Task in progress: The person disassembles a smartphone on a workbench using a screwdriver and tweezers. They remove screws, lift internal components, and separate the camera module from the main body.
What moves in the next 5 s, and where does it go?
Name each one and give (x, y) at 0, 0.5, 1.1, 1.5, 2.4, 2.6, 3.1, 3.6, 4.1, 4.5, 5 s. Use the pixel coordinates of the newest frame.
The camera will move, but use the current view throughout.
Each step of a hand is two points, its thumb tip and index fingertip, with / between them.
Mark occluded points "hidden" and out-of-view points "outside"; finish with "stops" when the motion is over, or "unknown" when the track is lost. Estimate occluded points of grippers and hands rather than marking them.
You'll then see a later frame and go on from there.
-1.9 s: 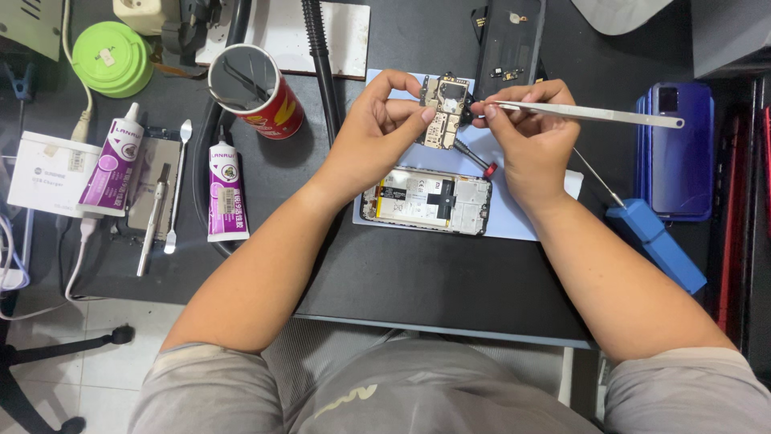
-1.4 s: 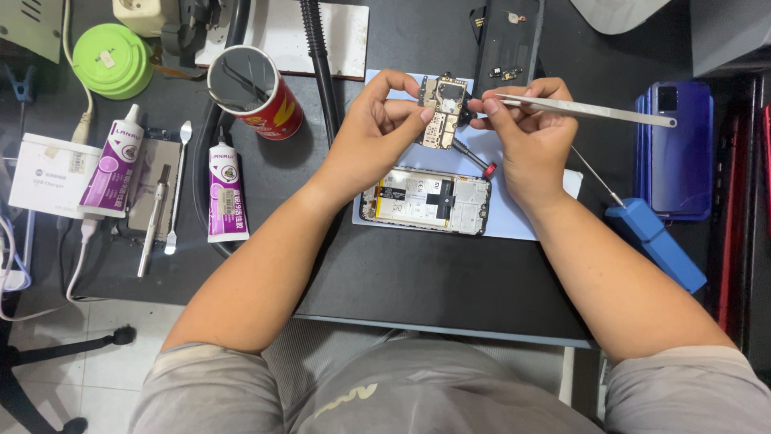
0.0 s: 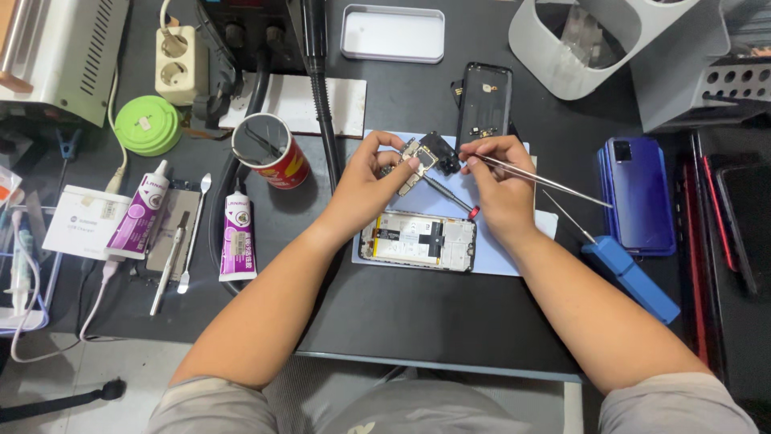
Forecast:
phone circuit board: (411, 165) (402, 161) (408, 154) (409, 158) (407, 152) (406, 152) (413, 151) (418, 152) stops
long metal tweezers: (538, 180) (525, 183) (539, 178) (541, 168) (518, 163) (515, 163) (514, 173) (515, 177) (508, 186) stops
left hand: (415, 163)/(407, 149) (415, 164)/(409, 149) (420, 156)/(419, 146) (428, 154)/(432, 140) (426, 148)/(407, 124) (428, 148)/(408, 122) (430, 156)/(417, 120) (424, 153)/(418, 124) (427, 154)/(414, 134) stops
right hand: (470, 157)/(480, 150) (463, 154)/(475, 144) (466, 158)/(484, 149) (471, 142)/(482, 136) (449, 149)/(463, 140) (446, 152)/(463, 142) (449, 156)/(467, 148) (449, 157)/(466, 148) (440, 166)/(458, 157) (439, 165)/(457, 157) (437, 168)/(453, 162)

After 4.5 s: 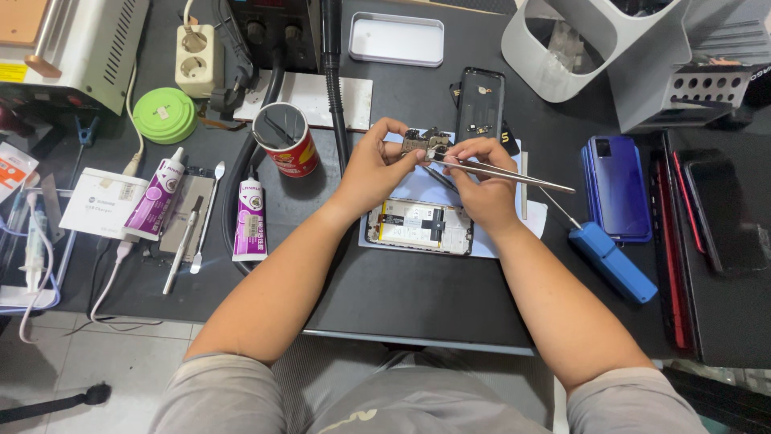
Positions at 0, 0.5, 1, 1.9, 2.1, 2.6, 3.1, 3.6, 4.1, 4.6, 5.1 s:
phone circuit board: (425, 145) (424, 144) (425, 145) (417, 145) (423, 142) (432, 146) (424, 141) (386, 115) (397, 120) (419, 139) (434, 150)
long metal tweezers: (502, 174) (501, 174) (508, 176) (527, 163) (528, 141) (466, 152) (507, 122) (428, 175) (430, 193) stops
left hand: (429, 146)/(418, 127) (429, 146)/(417, 128) (430, 145)/(418, 125) (431, 154)/(418, 120) (432, 150)/(429, 123) (424, 157)/(432, 119) (426, 144)/(425, 117) (390, 116)/(370, 75) (400, 123)/(383, 85) (422, 143)/(414, 106) (429, 158)/(430, 128)
right hand: (440, 155)/(458, 146) (439, 158)/(454, 151) (449, 152)/(467, 146) (491, 138)/(488, 140) (480, 139)/(474, 136) (443, 149)/(448, 143) (488, 126)/(481, 135) (431, 179)/(427, 170) (426, 197)/(420, 187) (421, 189)/(429, 165) (440, 166)/(443, 153)

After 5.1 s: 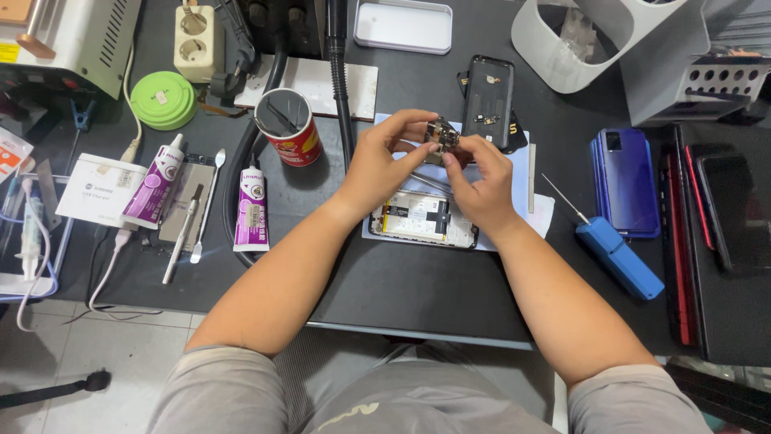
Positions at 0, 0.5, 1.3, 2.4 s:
left hand: (435, 147)/(437, 116) (427, 137)/(429, 115) (425, 133)/(426, 128) (423, 129)/(426, 122)

